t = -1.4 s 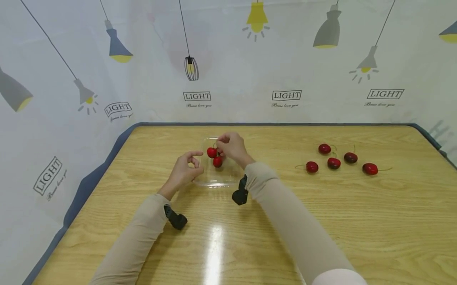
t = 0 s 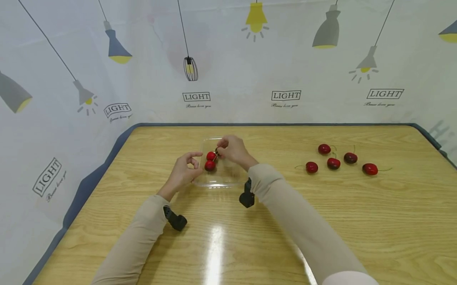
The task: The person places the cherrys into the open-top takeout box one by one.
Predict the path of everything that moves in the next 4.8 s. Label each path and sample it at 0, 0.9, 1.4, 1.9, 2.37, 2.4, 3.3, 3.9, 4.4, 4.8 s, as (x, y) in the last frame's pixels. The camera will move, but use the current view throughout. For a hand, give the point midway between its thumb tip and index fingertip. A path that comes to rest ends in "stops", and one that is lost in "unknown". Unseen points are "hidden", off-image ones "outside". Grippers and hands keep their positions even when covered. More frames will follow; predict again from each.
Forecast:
right hand: (220, 148) (232, 141) (254, 142) (280, 144) (293, 149) (294, 150) (296, 160) (295, 163) stops

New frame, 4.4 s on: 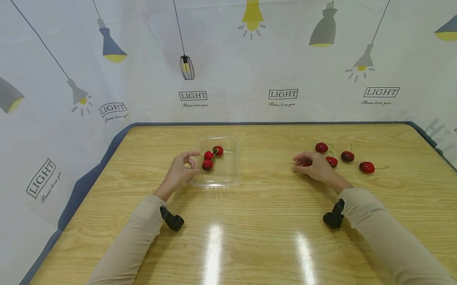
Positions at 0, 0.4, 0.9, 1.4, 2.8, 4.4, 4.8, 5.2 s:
dark red cherry: hidden hidden hidden hidden (300, 175) (283, 173) (276, 172) (268, 169)
right hand: (292, 163) (291, 165) (291, 166) (291, 165) (289, 161) (278, 159) (272, 158) (265, 155)

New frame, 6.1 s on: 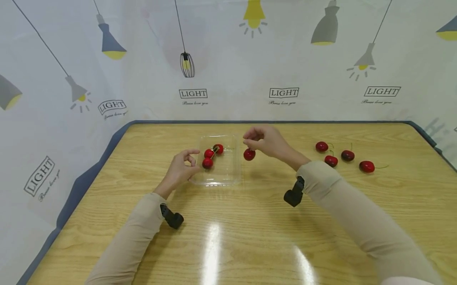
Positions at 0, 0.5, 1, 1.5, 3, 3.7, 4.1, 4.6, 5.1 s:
dark red cherry: (249, 154) (234, 151) (228, 150) (222, 156) (221, 161) (226, 156) stops
right hand: (244, 142) (230, 139) (224, 138) (221, 143) (218, 148) (221, 142) (227, 137) (233, 139) (253, 140)

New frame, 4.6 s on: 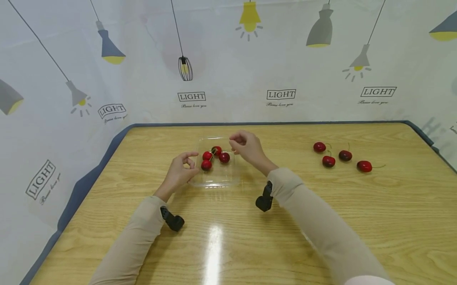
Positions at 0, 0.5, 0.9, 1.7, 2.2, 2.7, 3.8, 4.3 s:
right hand: (231, 141) (251, 141) (273, 150) (328, 148) (352, 149) (368, 153) (371, 163) (369, 165)

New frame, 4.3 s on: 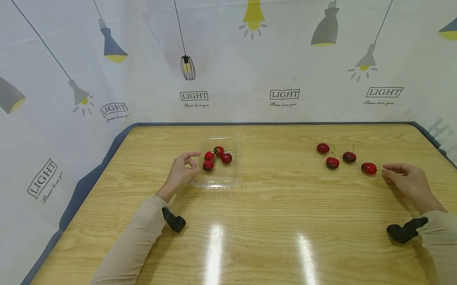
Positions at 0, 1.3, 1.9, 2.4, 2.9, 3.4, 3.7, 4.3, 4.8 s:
bright red cherry: (369, 168) (369, 164) (365, 161) (362, 162) (351, 161) (334, 161) (324, 163) (313, 161) (301, 159)
right hand: (374, 167) (372, 160) (370, 155) (363, 152) (351, 149) (335, 149) (325, 150) (313, 147) (301, 145)

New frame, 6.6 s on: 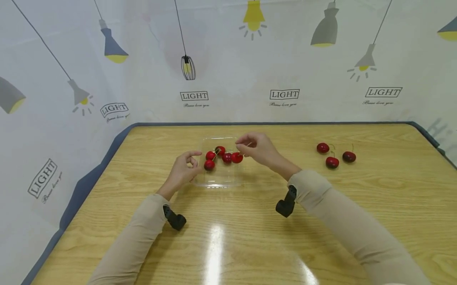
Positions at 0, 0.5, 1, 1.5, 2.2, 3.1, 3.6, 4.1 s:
bright red cherry: (237, 158) (230, 157) (219, 161) (219, 163) (221, 163) (220, 163) (226, 166) (226, 166)
right hand: (237, 145) (228, 145) (221, 149) (218, 151) (215, 152) (217, 150) (223, 144) (237, 138)

